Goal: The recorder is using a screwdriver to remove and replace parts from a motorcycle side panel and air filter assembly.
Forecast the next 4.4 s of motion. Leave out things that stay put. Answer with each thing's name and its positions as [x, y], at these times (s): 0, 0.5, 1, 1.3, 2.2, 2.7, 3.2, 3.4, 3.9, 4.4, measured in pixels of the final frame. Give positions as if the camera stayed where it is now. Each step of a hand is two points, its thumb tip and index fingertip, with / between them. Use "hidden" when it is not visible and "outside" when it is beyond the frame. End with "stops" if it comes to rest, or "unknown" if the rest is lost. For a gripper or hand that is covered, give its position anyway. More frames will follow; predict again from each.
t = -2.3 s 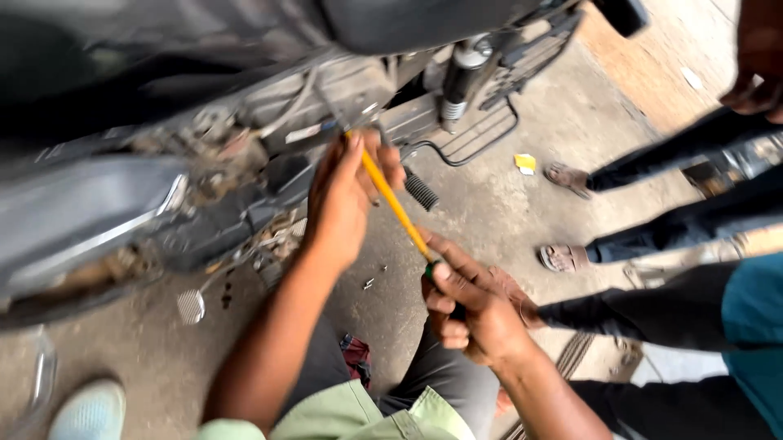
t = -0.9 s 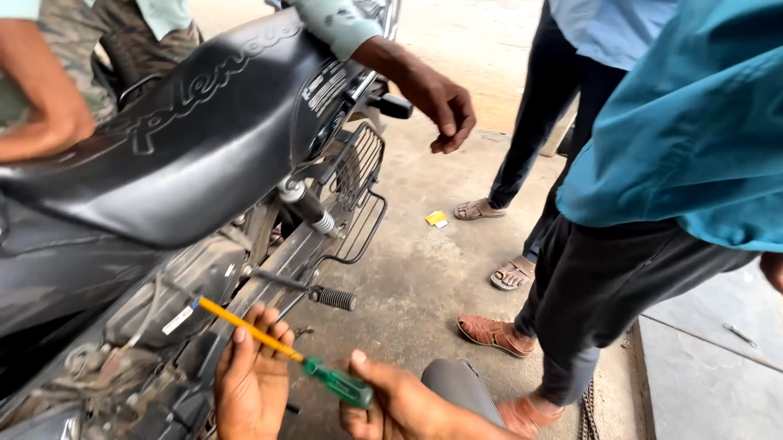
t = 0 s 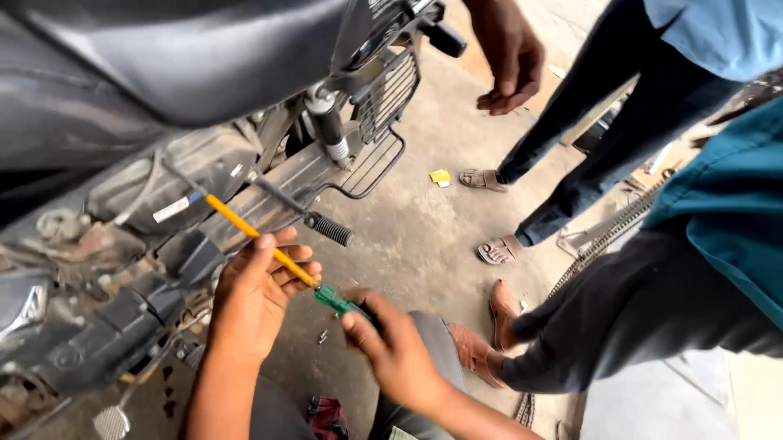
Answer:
yellow screwdriver with green handle: [269, 248] [274, 247] [278, 247] [281, 246] [276, 247] [277, 244] [277, 249] [281, 247] [282, 240] [288, 243]
left hand: [267, 245]/[295, 238] [269, 239]/[293, 226] [277, 240]/[292, 242] [275, 243]/[298, 227] [252, 239]/[274, 219] [271, 242]/[289, 233] [279, 244]/[295, 246] [278, 244]/[299, 230] [291, 239]/[310, 238] [290, 238]/[302, 240]
right hand: [348, 324]/[343, 299] [344, 331]/[351, 288] [365, 328]/[340, 294] [349, 317]/[349, 282] [346, 318]/[345, 291] [344, 332]/[355, 286] [347, 337]/[325, 323] [365, 328]/[355, 296] [366, 318]/[353, 282] [367, 317]/[344, 300]

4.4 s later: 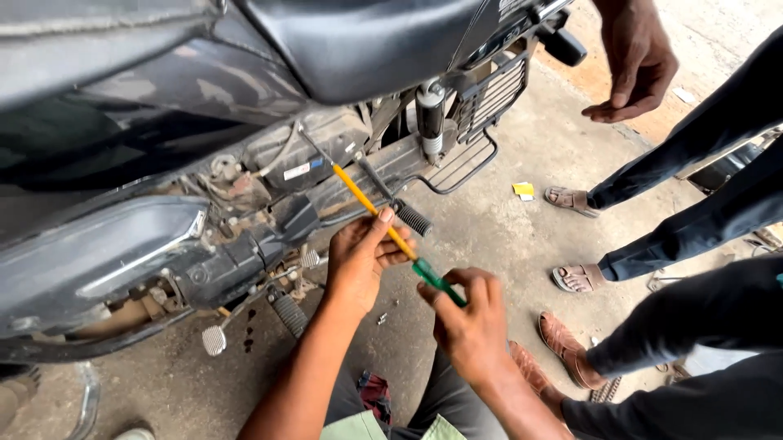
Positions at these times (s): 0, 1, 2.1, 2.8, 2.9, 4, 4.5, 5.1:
yellow screwdriver with green handle: [382, 220] [379, 224] [382, 227] [378, 222] [379, 221] [364, 254] [368, 320] [371, 377]
small silver screw: [301, 131] [302, 130] [308, 135] [296, 132] [299, 131] hidden [287, 137] [326, 186]
left hand: [384, 216]/[393, 221] [368, 207]/[394, 201] [377, 215]/[394, 216] [373, 211]/[387, 206] [369, 212]/[384, 197] [360, 246]/[369, 228] unknown
right hand: [441, 304]/[424, 283] [448, 301]/[441, 277] [428, 313]/[434, 284] [425, 301]/[436, 268] [427, 295]/[434, 264] [305, 145]/[313, 130] [287, 156]/[302, 148] [329, 194]/[331, 192]

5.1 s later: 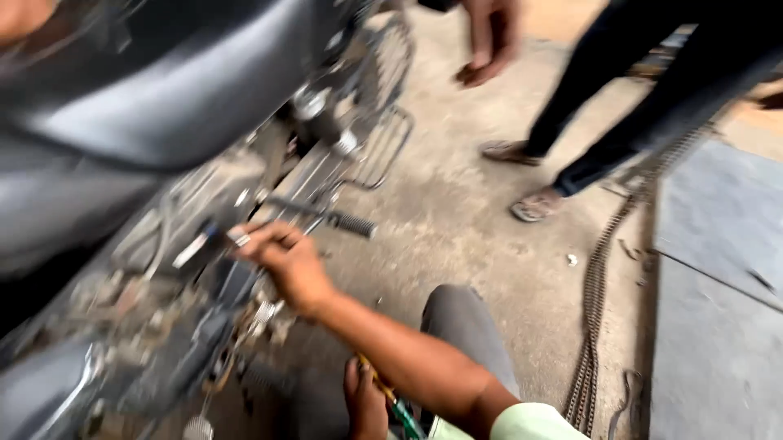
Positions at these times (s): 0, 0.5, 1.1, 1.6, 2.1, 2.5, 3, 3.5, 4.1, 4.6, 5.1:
yellow screwdriver with green handle: [377, 381] [366, 371] [358, 395] [388, 336] [387, 229] [380, 226] [341, 221] [339, 222] [336, 217] [352, 205] [355, 192]
small silver screw: [241, 240] [323, 250] [378, 313] stops
left hand: [366, 359]/[368, 348] [366, 369]/[372, 359] [360, 390]/[363, 389] [389, 325]/[387, 327] [307, 179]/[268, 168] [320, 157]/[271, 138] [287, 183]/[257, 183] [305, 163]/[268, 154] [316, 167]/[277, 155] [307, 180]/[284, 160] [340, 187]/[360, 177]
right hand: [248, 246]/[249, 243] [330, 263]/[334, 258] [391, 332]/[397, 321] [430, 379]/[418, 371] [432, 279]/[410, 257] [433, 271]/[410, 250] [397, 265]/[377, 246] [393, 260]/[373, 241] [387, 258]/[369, 236] [393, 246]/[377, 220] [416, 239]/[394, 209]

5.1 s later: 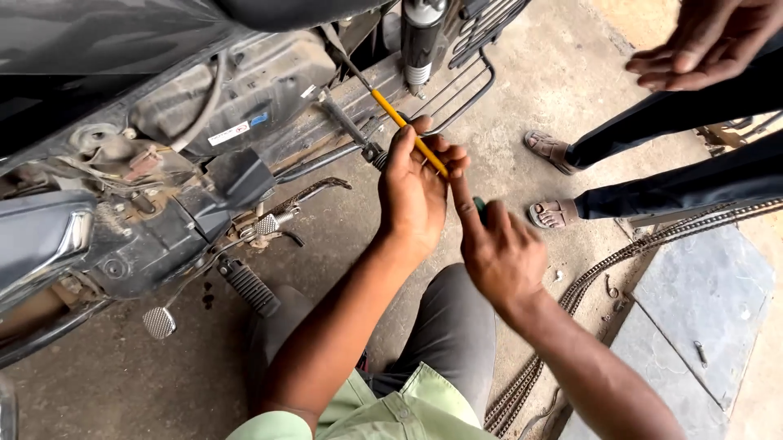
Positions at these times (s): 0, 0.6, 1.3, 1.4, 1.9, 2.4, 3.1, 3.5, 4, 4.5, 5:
yellow screwdriver with green handle: [416, 142] [414, 144] [411, 153] [409, 152] [412, 157] [412, 173] [406, 187] [407, 187] [414, 180] [415, 183] [413, 186]
left hand: [402, 129]/[427, 126] [399, 130]/[421, 127] [413, 135]/[417, 131] [414, 134]/[420, 137] [402, 136]/[412, 143] [392, 142]/[415, 129] [386, 160]/[399, 149] [387, 169]/[397, 183] [396, 171]/[413, 162] [407, 170]/[422, 153] [406, 173]/[417, 157]
right hand: [461, 222]/[454, 180] [484, 231]/[469, 219] [468, 236]/[471, 218] [468, 235]/[463, 221] [460, 231]/[465, 222] [474, 234]/[444, 247] [447, 271]/[447, 247] [449, 283]/[445, 255] [451, 260]/[450, 244] [456, 259]/[466, 235] [450, 264]/[468, 235]

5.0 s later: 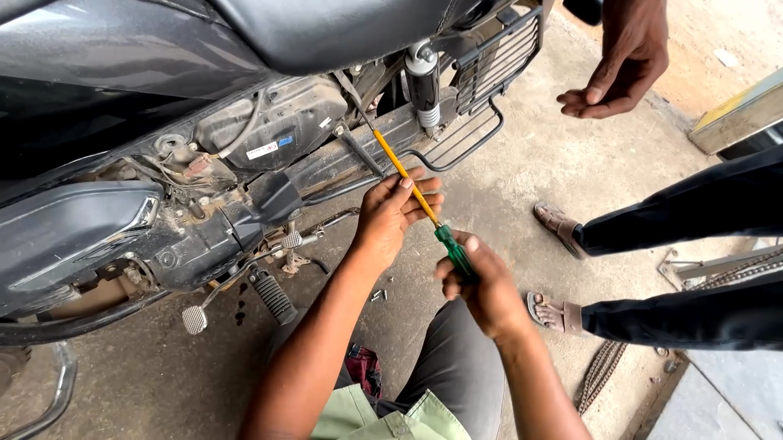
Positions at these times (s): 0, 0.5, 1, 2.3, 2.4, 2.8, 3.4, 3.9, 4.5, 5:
yellow screwdriver with green handle: [411, 187] [410, 187] [413, 194] [431, 166] [438, 169] [508, 251] [423, 355] [377, 314] [311, 253] [270, 223]
small silver screw: hidden hidden hidden [349, 98] [351, 98] [366, 99] [376, 305] [368, 296] [346, 271] hidden
left hand: [408, 178]/[420, 167] [409, 180]/[418, 181] [400, 166]/[406, 170] [349, 107]/[360, 92] [351, 107]/[361, 92] [370, 114]/[380, 104] [375, 308]/[369, 309] [334, 266]/[360, 271] [207, 187]/[198, 141] [229, 188]/[199, 154]
right hand: [439, 254]/[456, 228] [432, 241]/[442, 220] [418, 240]/[429, 234] [444, 193]/[459, 176] [447, 196]/[462, 175] [500, 269]/[509, 273] [427, 385]/[420, 382] [395, 367]/[392, 346] [359, 314]/[345, 284] [314, 279]/[302, 252]

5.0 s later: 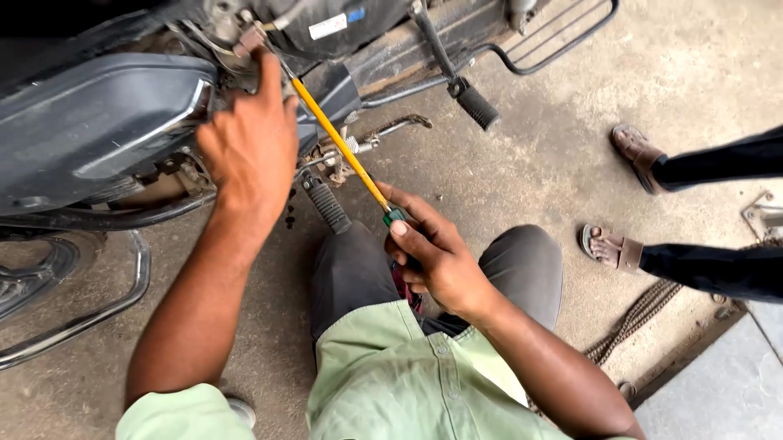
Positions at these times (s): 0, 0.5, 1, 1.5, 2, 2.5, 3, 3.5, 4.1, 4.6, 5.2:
yellow screwdriver with green handle: [347, 154] [349, 157] [345, 163] [342, 160] [353, 129] [362, 125] [361, 130] [352, 135] [343, 135] [345, 138] [359, 143]
left hand: [293, 103]/[259, 58] [300, 104]/[259, 48] [303, 103]/[258, 47] [314, 111]/[269, 56] [325, 109]/[363, 116] [353, 103]/[365, 102] outside outside unknown
right hand: [396, 227]/[379, 190] [395, 226]/[381, 191] [386, 236]/[377, 197] [391, 222]/[372, 195] [389, 215]/[379, 162] [402, 220]/[420, 161] [426, 214]/[414, 162] [406, 221]/[400, 168] [383, 223]/[389, 174] [376, 226]/[390, 178] [404, 237]/[394, 186]

